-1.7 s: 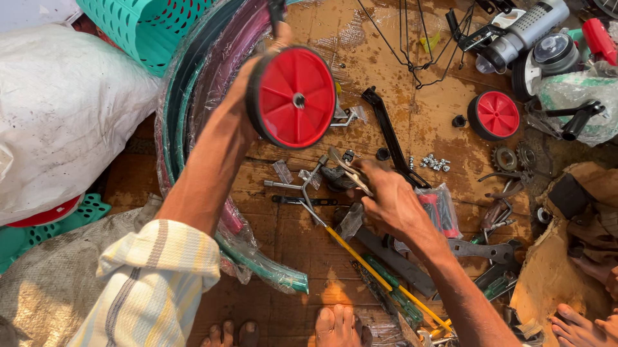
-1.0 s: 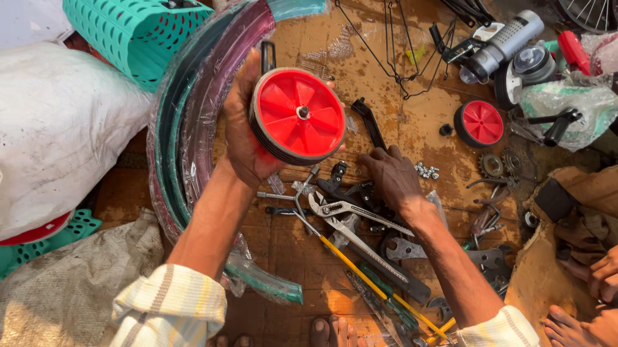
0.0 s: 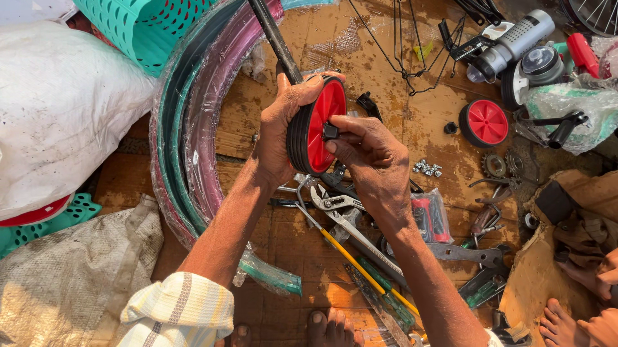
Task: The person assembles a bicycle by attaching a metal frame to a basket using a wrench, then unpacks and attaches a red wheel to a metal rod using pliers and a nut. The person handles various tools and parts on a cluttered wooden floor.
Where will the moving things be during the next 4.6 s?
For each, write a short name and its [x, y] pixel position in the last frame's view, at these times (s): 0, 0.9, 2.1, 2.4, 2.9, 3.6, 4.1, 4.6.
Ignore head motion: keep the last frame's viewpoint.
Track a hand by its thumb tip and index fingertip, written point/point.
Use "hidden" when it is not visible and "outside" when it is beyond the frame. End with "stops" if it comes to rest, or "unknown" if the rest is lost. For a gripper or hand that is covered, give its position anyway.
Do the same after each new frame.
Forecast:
small black cap nut: [330, 131] [340, 126] [340, 131] [337, 135] [333, 135] [333, 140] [348, 131] hidden
left hand: [306, 83]/[337, 77] [286, 71]/[336, 73] [301, 93]/[297, 33] [320, 100]/[304, 33] [319, 88]/[335, 78] [330, 98]/[331, 91] [303, 73]/[348, 81] [282, 76]/[316, 54]
right hand: [330, 148]/[334, 121] [342, 141]/[344, 117] [341, 151]/[344, 124] [341, 151]/[342, 128] [337, 150]/[338, 129] [335, 148]/[338, 134] [350, 147]/[355, 123] [321, 167]/[316, 146]

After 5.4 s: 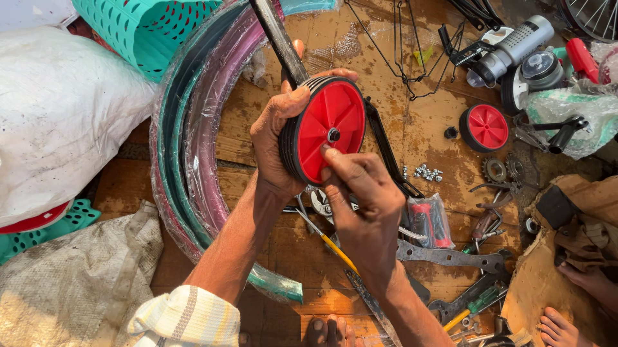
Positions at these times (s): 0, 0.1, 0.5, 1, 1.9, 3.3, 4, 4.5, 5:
small black cap nut: hidden hidden [359, 144] [349, 131] [345, 134] [339, 138] stops
left hand: [293, 91]/[303, 43] [289, 88]/[305, 44] [280, 85]/[297, 47] [290, 86]/[299, 41] [295, 89]/[301, 40] [316, 91]/[310, 49] [317, 86]/[335, 76] [314, 81]/[352, 86] [319, 84]/[352, 87]
right hand: [326, 176]/[327, 148] [323, 180]/[323, 152] [347, 162]/[348, 127] [346, 151]/[354, 121] [346, 153]/[350, 124] [340, 153]/[343, 128] stops

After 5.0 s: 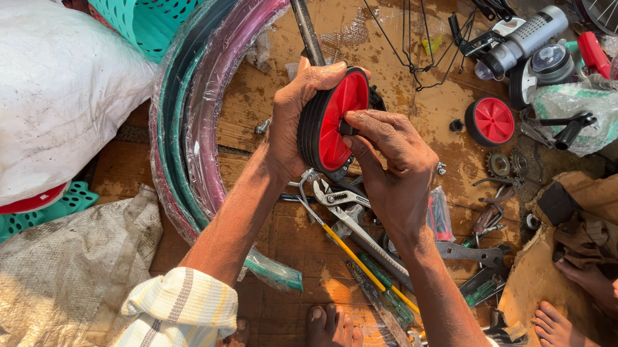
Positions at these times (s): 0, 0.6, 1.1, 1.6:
red training wheel with black metal arm: [332, 118] [330, 123] [338, 139] [348, 151]
small black cap nut: [346, 127] [344, 134] [349, 155] [356, 172]
left hand: [327, 69]/[360, 74] [334, 80]/[361, 81] [348, 116]/[348, 47] [360, 149]/[368, 44]
right hand: [347, 140]/[351, 116] [352, 148]/[351, 127] [354, 168]/[368, 80] [362, 180]/[367, 110]

